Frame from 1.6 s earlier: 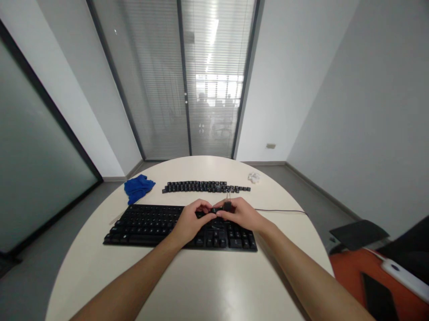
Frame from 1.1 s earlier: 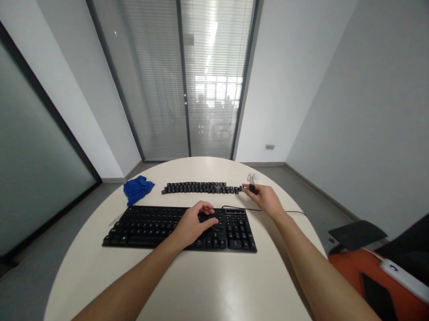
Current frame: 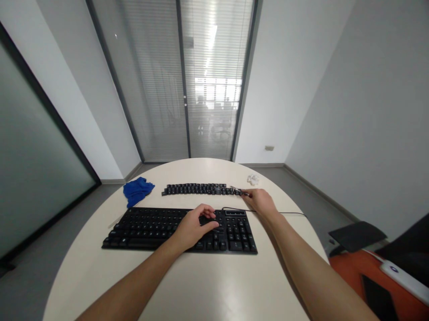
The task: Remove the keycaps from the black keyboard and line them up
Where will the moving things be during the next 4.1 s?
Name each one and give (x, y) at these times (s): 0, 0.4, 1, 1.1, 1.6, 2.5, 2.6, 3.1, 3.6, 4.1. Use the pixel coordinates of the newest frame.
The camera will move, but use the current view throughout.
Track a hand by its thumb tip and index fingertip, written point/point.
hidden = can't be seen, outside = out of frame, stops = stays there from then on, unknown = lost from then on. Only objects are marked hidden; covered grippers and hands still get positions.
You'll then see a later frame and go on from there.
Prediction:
wire keycap puller: (245, 193) (249, 189) (249, 198) (248, 200) (245, 205) (246, 207) (247, 207) (249, 202) (229, 206) (231, 206)
small black keycap: hidden hidden hidden hidden (241, 224) (241, 224) (241, 224) (240, 220) (215, 214) (215, 213)
left hand: (217, 223)/(214, 213) (219, 230)/(219, 216) (220, 232)/(221, 218) (221, 232)/(221, 218) (221, 233)/(221, 218) (220, 232)/(220, 218) (220, 232)/(220, 218) (220, 232)/(220, 218) (215, 221)/(215, 214) (214, 218)/(213, 213)
right hand: (243, 196)/(242, 192) (245, 191)/(244, 186) (238, 199)/(236, 204) (237, 202)/(237, 207) (235, 212)/(239, 219) (238, 212)/(241, 220) (238, 211)/(241, 221) (240, 204)/(241, 215) (220, 208)/(216, 212) (223, 206)/(217, 210)

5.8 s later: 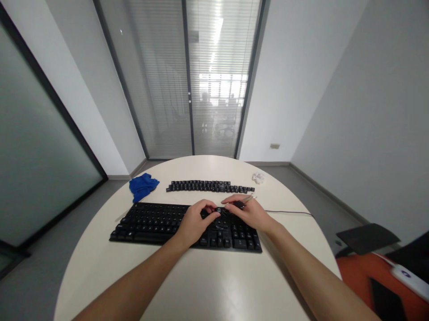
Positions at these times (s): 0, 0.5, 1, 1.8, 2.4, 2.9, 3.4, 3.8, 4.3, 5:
wire keycap puller: (238, 205) (241, 204) (236, 210) (265, 190) (259, 190) (258, 190) (260, 193) (255, 205) (252, 201) (250, 205)
small black keycap: (219, 210) (220, 210) (219, 211) (250, 189) stops
left hand: (218, 213)/(217, 209) (218, 213)/(217, 209) (220, 215)/(216, 211) (219, 214)/(218, 209) (219, 213)/(218, 210) (219, 214)/(218, 210) (226, 232)/(228, 219) (226, 234)/(229, 221) (226, 234)/(227, 221) (228, 239)/(228, 222)
right hand: (227, 205)/(222, 204) (229, 202)/(225, 208) (223, 215)/(218, 210) (255, 191)/(256, 189) (253, 193)/(253, 191) (253, 194)/(253, 190) (251, 188)/(250, 195) (248, 198)/(249, 209) (246, 197)/(248, 205) (243, 196)/(244, 208)

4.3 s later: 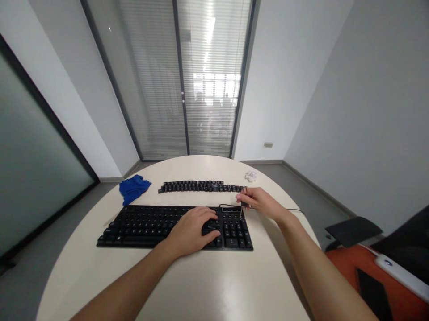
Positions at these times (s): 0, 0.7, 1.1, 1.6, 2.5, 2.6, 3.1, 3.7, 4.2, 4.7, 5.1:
wire keycap puller: (243, 200) (242, 203) (241, 201) (241, 203) (248, 208) (248, 212) (246, 209) (250, 204) (228, 202) (228, 209) (224, 206)
long black keycap: (245, 226) (245, 226) (245, 226) (245, 226) (245, 226) (245, 226) (244, 225) (246, 221) (215, 211) (210, 208) (209, 209)
left hand: (218, 233)/(219, 220) (220, 239)/(220, 221) (220, 239)/(220, 221) (220, 238)/(220, 221) (220, 239)/(220, 222) (221, 240)/(220, 222) (220, 238)/(220, 221) (221, 239)/(220, 222) (214, 218)/(212, 212) (209, 211)/(208, 208) (209, 213)/(208, 209)
right hand: (237, 196)/(240, 204) (234, 194)/(236, 206) (234, 192)/(235, 204) (234, 193)/(236, 206) (239, 215)/(245, 222) (240, 223)/(244, 226) (240, 218)/(244, 223) (244, 214)/(250, 221) (219, 204)/(214, 204) (217, 210)/(210, 204) (215, 209)/(212, 206)

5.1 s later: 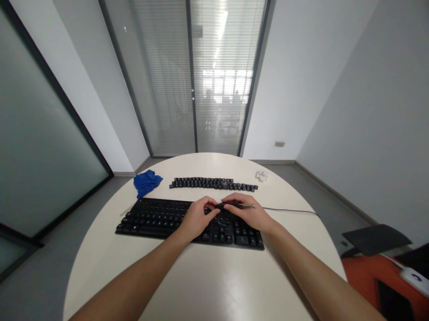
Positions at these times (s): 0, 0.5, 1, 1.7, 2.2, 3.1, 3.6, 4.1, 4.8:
wire keycap puller: (235, 204) (235, 200) (239, 196) (236, 197) (240, 194) (241, 200) (274, 186) (268, 189) (265, 189)
long black keycap: (220, 206) (220, 204) (223, 203) (222, 207) (222, 207) (223, 203) (260, 187) (259, 192) (258, 192)
right hand: (225, 206)/(222, 203) (227, 201)/(226, 200) (230, 197)/(228, 200) (228, 196)/(226, 199) (233, 191)/(231, 195) (228, 200)/(227, 199) (264, 185)/(263, 184) (260, 190)/(260, 190) (259, 189)/(263, 192)

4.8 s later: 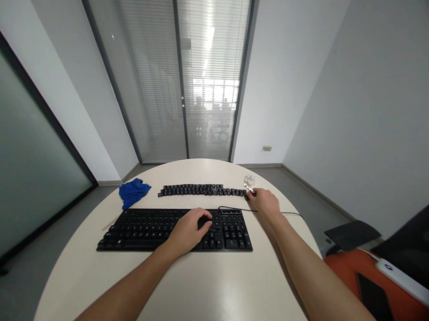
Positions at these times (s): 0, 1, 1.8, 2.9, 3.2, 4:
wire keycap puller: (253, 193) (255, 186) (241, 209) (244, 212) (241, 216) (241, 204)
right hand: (248, 193)/(252, 196) (253, 180)/(244, 189) (231, 213)/(236, 221) (236, 222)/(234, 224) (233, 228)/(232, 227) (233, 208)/(235, 217)

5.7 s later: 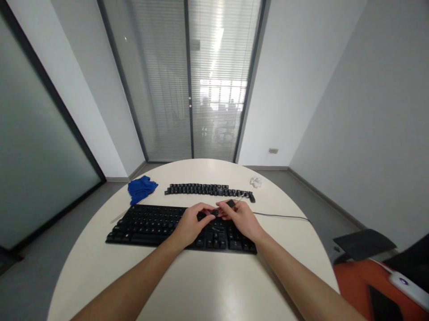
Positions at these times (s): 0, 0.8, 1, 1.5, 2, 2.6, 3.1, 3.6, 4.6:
wire keycap puller: (230, 204) (227, 211) (224, 210) (226, 208) (225, 208) (236, 204) (240, 211) (239, 216) (244, 209)
small black keycap: (216, 212) (222, 248) hidden hidden hidden hidden hidden hidden hidden
left hand: (214, 216)/(215, 211) (210, 208)/(211, 214) (210, 208)/(211, 213) (211, 210)/(213, 214) (213, 212)/(215, 215) (211, 221)/(215, 221) stops
right hand: (219, 204)/(216, 208) (215, 214)/(212, 210) (213, 212)/(209, 209) (215, 211)/(212, 211) (215, 210)/(214, 210) (228, 199)/(228, 208) (233, 213)/(235, 221) (234, 223)/(233, 227) (236, 215)/(235, 221)

